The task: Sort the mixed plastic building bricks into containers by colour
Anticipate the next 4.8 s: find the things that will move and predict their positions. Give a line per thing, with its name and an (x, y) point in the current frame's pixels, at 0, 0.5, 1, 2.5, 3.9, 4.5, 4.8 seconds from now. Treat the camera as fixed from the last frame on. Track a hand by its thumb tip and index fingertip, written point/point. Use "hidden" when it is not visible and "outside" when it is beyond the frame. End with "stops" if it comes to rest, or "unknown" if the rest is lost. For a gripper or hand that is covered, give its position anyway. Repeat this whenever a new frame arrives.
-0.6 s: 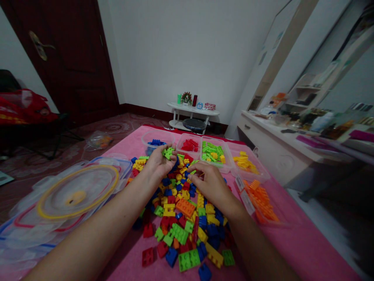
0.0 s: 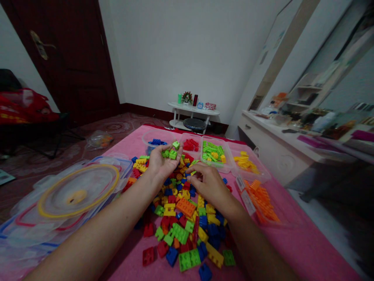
bunch of small green bricks: (171, 152) (173, 156) (174, 163) (175, 164) (177, 166) stops
left hand: (172, 147)/(174, 139) (174, 151)/(176, 144) (178, 153)/(179, 152) (179, 152)/(181, 154) (181, 155)/(183, 155) stops
right hand: (190, 178)/(185, 175) (193, 175)/(188, 173) (193, 177)/(188, 174) (192, 183)/(188, 183) (191, 185)/(187, 185) (190, 186)/(186, 186) (190, 189)/(186, 187)

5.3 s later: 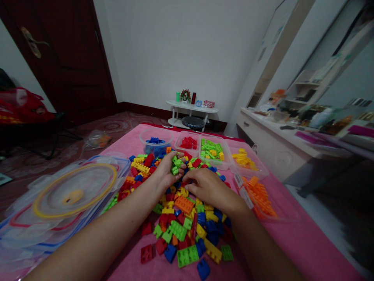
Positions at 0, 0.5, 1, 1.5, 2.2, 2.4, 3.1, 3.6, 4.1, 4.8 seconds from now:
left hand: (180, 154)/(182, 155) (181, 154)/(182, 155) (181, 156)/(183, 157) (181, 156)/(184, 156) (182, 156)/(184, 157) (182, 156)/(184, 157) (181, 155)/(184, 156) (194, 178)/(197, 174) (169, 172)/(173, 168) (155, 174)/(159, 167)
right hand: (188, 187)/(183, 186) (187, 188)/(182, 186) (187, 188)/(182, 186) (186, 189)/(182, 187) (185, 190)/(181, 189) (186, 190)/(181, 190) (193, 181)/(186, 181) (202, 171)/(197, 171) (188, 188)/(183, 185) (199, 173)/(194, 173)

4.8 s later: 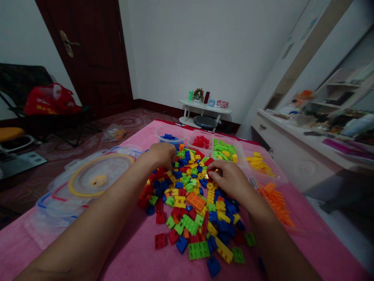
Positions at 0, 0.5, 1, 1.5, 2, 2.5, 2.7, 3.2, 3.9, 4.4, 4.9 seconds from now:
small blue brick: hidden hidden hidden (206, 164) (209, 159) (209, 143) (206, 140) (208, 138) (209, 156) hidden hidden
left hand: (169, 169)/(173, 163) (182, 168)/(183, 164) (192, 163)/(191, 164) (209, 162)/(204, 163) (199, 162)/(199, 154) (200, 165)/(199, 155) stops
right hand: (212, 172)/(207, 172) (209, 173)/(204, 172) (208, 171)/(203, 169) (202, 168)/(202, 154) (205, 163)/(208, 158) (206, 145)/(209, 146) (203, 142)/(207, 142) (206, 140)/(209, 141) (207, 161)/(210, 161) (184, 123)/(185, 121) (198, 149)/(198, 148)

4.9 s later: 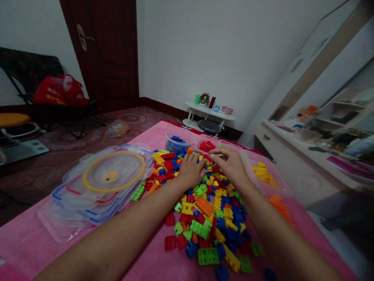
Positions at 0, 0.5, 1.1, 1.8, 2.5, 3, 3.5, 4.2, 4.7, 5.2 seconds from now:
left hand: (208, 170)/(207, 159) (208, 171)/(207, 161) (182, 147)/(179, 149) (186, 162)/(175, 162) (196, 167)/(193, 166) (179, 166)/(182, 157) (154, 185)/(176, 163) (181, 187)/(189, 163) unknown
right hand: (210, 155)/(209, 154) (220, 173)/(217, 171) (232, 171)/(229, 168) (228, 173)/(224, 169) (115, 254)/(127, 223) (179, 203)/(187, 197) (150, 215)/(151, 206) (134, 227)/(129, 224) (150, 212)/(145, 208) (132, 229)/(126, 220)

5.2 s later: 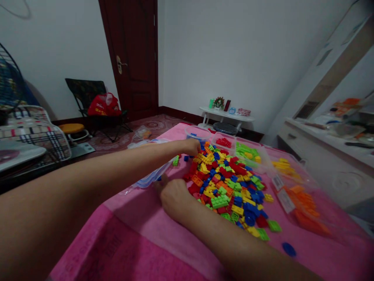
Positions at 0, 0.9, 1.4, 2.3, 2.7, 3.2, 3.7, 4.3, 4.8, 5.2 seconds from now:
bunch of red bricks: hidden hidden hidden hidden (245, 160) (256, 142) (246, 146) (242, 144) (231, 139) (231, 131)
left hand: (195, 153)/(201, 154) (229, 162)/(230, 158) (229, 158)/(226, 151) (233, 168)/(236, 165) (228, 175)/(234, 169) (238, 152)/(237, 156) (241, 142)/(248, 158) (242, 143)/(246, 151) (229, 140)/(231, 142) (229, 127)/(230, 127)
right hand: (165, 193)/(160, 188) (227, 161)/(224, 162) unknown

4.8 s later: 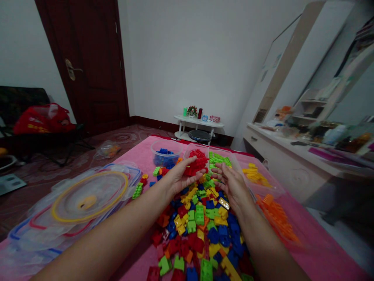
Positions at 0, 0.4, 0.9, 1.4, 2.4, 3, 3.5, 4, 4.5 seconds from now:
bunch of red bricks: (195, 165) (196, 148) (199, 155) stops
bunch of lime green bricks: hidden hidden hidden hidden (192, 169) hidden hidden (197, 168) (205, 181)
left hand: (198, 158)/(200, 159) (198, 141)/(199, 140) (206, 167)/(205, 169) (187, 188)/(191, 181) (203, 175)/(202, 173) (200, 225)/(205, 206) unknown
right hand: (221, 162)/(216, 165) (235, 157)/(231, 158) (221, 165)/(219, 165) (205, 187)/(203, 177) (205, 193)/(202, 191) (215, 196)/(211, 196) (209, 211)/(212, 209) (211, 168)/(205, 167) (201, 175)/(206, 169)

